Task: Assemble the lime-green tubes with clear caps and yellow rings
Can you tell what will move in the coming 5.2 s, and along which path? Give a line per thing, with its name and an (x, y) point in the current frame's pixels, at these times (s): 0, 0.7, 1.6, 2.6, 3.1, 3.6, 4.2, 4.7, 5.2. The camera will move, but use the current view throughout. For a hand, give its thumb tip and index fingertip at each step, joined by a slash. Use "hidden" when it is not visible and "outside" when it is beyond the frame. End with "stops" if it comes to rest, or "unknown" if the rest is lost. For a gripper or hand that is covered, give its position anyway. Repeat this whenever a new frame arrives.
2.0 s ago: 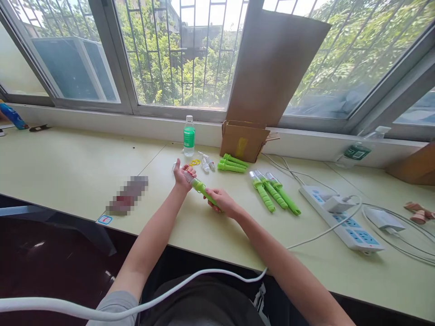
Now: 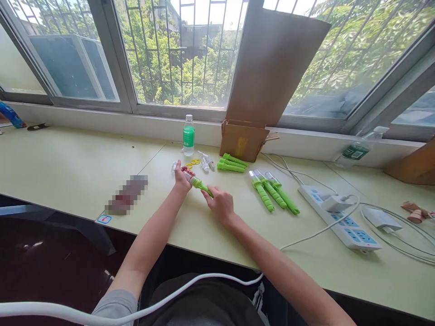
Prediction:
lime-green tube with clear cap: (204, 187) (201, 189) (205, 192) (229, 188) (250, 185) (253, 188) stops
left hand: (178, 159)/(185, 168) (180, 156)/(186, 169) (186, 158)/(193, 168) (194, 162)/(202, 169) (193, 161)/(204, 168) (219, 185)/(215, 184) (217, 189)/(214, 182) stops
right hand: (204, 192)/(206, 193) (202, 191)/(209, 202) (203, 191)/(205, 197) (227, 189)/(229, 182) (244, 183)/(245, 179) (242, 170)/(226, 173) (242, 172)/(228, 173) (219, 188)/(221, 180) (219, 185)/(223, 178)

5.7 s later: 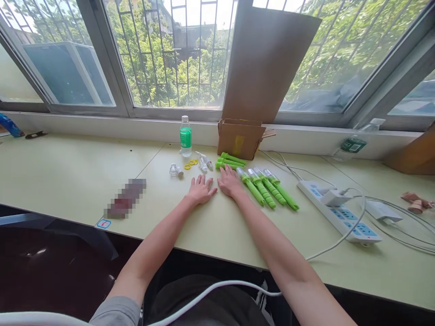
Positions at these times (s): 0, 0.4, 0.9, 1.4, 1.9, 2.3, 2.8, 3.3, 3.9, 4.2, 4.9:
lime-green tube: (228, 166) (226, 168) (227, 169) (227, 169) (227, 170) (227, 178) (225, 182) stops
left hand: (217, 189)/(212, 180) (218, 189)/(213, 180) (212, 182)/(205, 170) (208, 177)/(198, 166) (208, 176)/(198, 169) (208, 176)/(198, 170) (207, 176)/(197, 167) (206, 176)/(196, 166) (206, 176)/(196, 171) (206, 176)/(195, 170) (206, 178)/(199, 169)
right hand: (219, 180)/(221, 168) (219, 176)/(220, 165) (219, 177)/(221, 166) (219, 178)/(222, 165) (217, 177)/(222, 165) (217, 178)/(219, 171) (216, 183)/(216, 175) stops

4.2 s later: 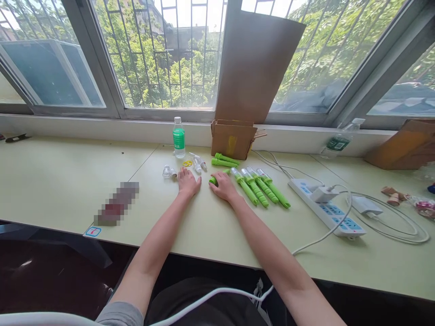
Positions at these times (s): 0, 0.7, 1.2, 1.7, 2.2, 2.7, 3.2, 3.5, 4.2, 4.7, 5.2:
yellow ring: hidden hidden hidden hidden hidden (194, 163) (207, 175) stops
left hand: (200, 177)/(189, 171) (201, 179)/(193, 170) (201, 180)/(194, 173) (202, 181)/(195, 177) (201, 181)/(195, 176) (204, 179)/(203, 164) (207, 177)/(208, 176) stops

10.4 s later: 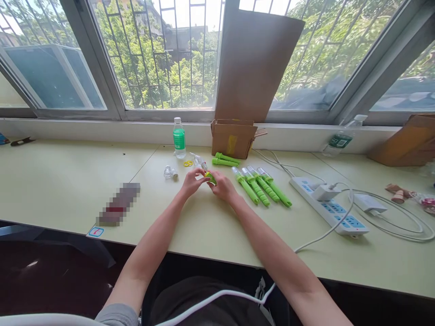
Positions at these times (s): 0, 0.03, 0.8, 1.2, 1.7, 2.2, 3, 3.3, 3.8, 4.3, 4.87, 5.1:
right hand: (209, 184)/(207, 171) (209, 184)/(207, 171) (207, 180)/(207, 170) (207, 179)/(206, 171) (208, 178)/(205, 175) (208, 178)/(206, 177) (208, 178)/(208, 180) (207, 179)/(206, 179) (211, 183)/(207, 179) (211, 181)/(208, 178) (212, 182)/(211, 171) (212, 182)/(212, 171)

